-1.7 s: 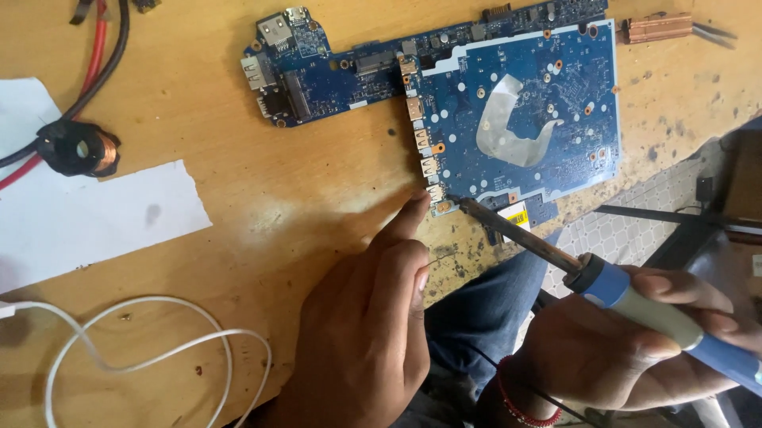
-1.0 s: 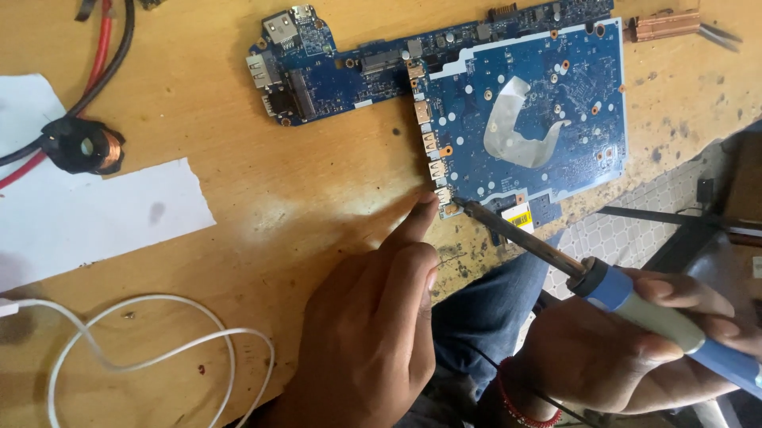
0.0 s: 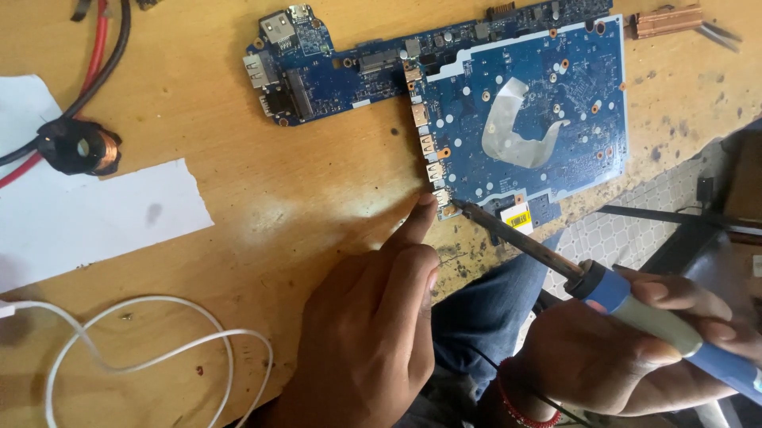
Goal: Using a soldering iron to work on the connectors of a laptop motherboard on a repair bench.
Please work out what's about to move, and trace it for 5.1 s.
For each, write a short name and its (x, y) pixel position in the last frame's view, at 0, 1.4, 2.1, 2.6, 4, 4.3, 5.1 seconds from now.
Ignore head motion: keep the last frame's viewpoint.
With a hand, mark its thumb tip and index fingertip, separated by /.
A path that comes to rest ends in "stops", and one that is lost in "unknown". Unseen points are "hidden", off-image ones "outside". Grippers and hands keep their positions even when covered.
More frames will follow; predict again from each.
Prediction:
right hand: (664, 345)/(757, 331) (683, 326)/(715, 336) (635, 313)/(693, 333) (631, 295)/(672, 331) (672, 348)/(719, 317) (657, 332)/(704, 326) (670, 338)/(706, 315)

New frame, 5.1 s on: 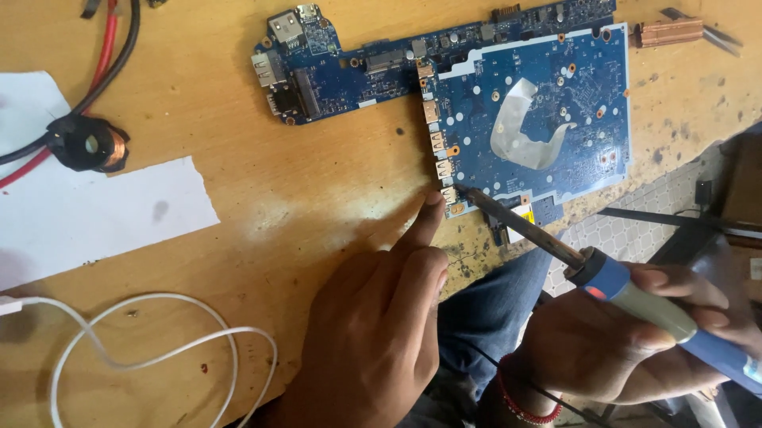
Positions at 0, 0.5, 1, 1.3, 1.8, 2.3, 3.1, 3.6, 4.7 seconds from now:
right hand: (674, 338)/(709, 315) (667, 339)/(711, 320) (667, 341)/(723, 327) (680, 330)/(714, 327) (668, 345)/(718, 315) (676, 335)/(736, 311) (669, 325)/(725, 309) (673, 341)/(756, 332) (679, 341)/(726, 319)

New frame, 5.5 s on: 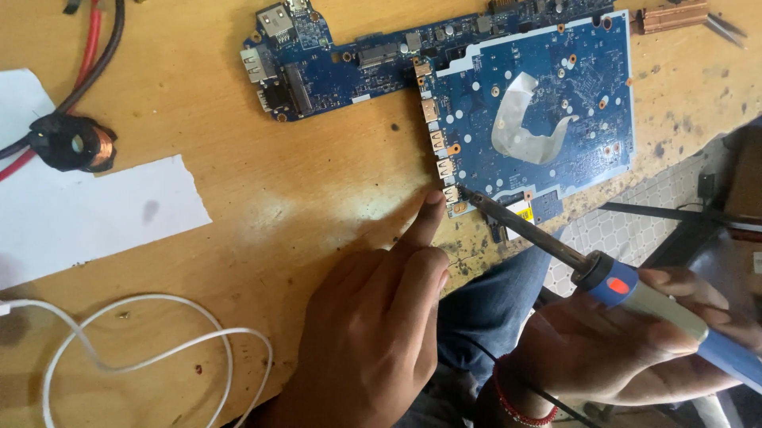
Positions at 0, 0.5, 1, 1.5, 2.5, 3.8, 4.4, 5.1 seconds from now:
right hand: (691, 339)/(755, 322) (678, 338)/(756, 329) (682, 336)/(747, 322) (684, 334)/(750, 320) (683, 342)/(738, 320) (700, 346)/(757, 313) (676, 342)/(737, 307) (678, 336)/(721, 311)

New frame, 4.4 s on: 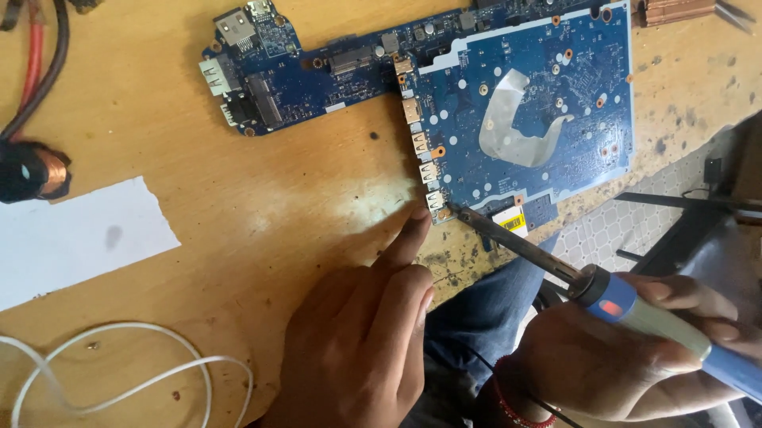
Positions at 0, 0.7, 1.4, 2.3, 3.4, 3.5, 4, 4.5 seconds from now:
blue and grey soldering iron: (610, 296) (605, 295) (606, 296) (610, 278) (616, 298) (616, 298) (614, 295) (614, 292)
right hand: (680, 357)/(745, 317) (681, 353)/(728, 324) (672, 362)/(736, 322) (680, 334)/(745, 317) (695, 352)/(744, 331) (703, 350)/(754, 340) (698, 357)/outside (702, 353)/(758, 327)

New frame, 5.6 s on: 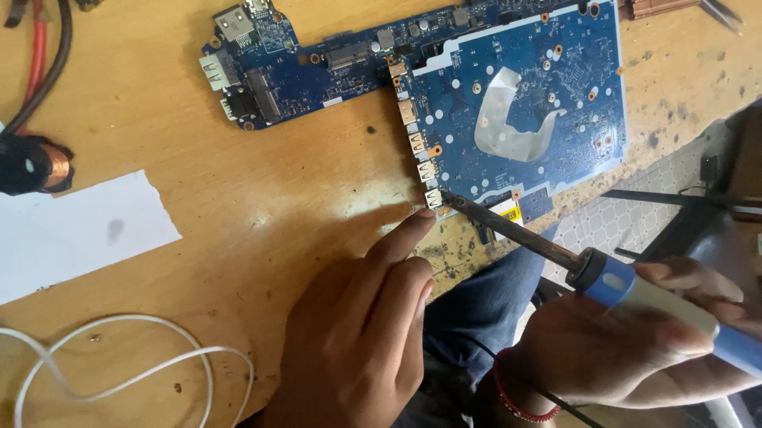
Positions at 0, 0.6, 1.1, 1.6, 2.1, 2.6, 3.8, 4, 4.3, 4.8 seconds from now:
blue and grey soldering iron: (608, 279) (612, 280) (613, 283) (613, 282) (611, 280) (610, 280) (609, 281) (609, 284) (614, 286) (668, 176)
right hand: (703, 334)/outside (704, 336)/outside (705, 337)/outside (701, 338)/outside (704, 336)/(730, 306) (703, 334)/(733, 312) (701, 329)/(742, 312) (696, 338)/(743, 315) (690, 305)/(738, 301) (746, 206)/outside

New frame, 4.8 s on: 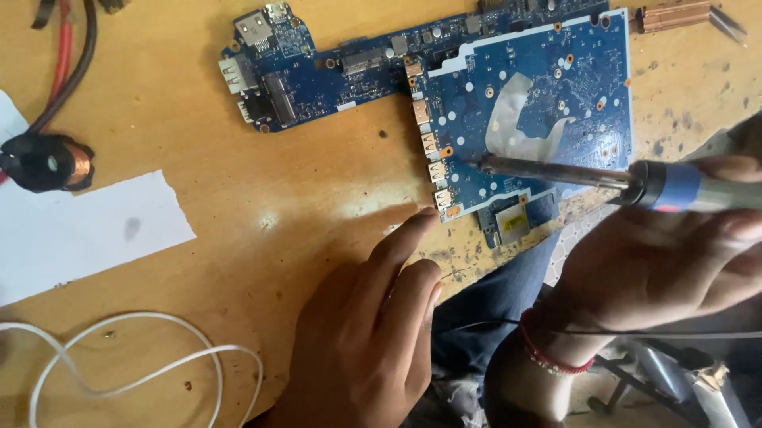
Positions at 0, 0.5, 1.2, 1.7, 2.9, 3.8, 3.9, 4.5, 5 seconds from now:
blue and grey soldering iron: (673, 187) (689, 162) (647, 214) (646, 211) (641, 211) (640, 211) (640, 210) (640, 211) (647, 212)
left hand: (433, 284)/(432, 283) (438, 283)/(431, 300) (448, 283)/(445, 244) (443, 277)/(442, 229) (447, 278)/(439, 222) stops
right hand: (749, 218)/outside (749, 203)/(743, 163) (747, 226)/(699, 244) (732, 235)/(705, 224) (736, 236)/(697, 237) (732, 236)/(710, 228) (737, 234)/(725, 203) (728, 232)/(697, 226) (729, 236)/(699, 228)

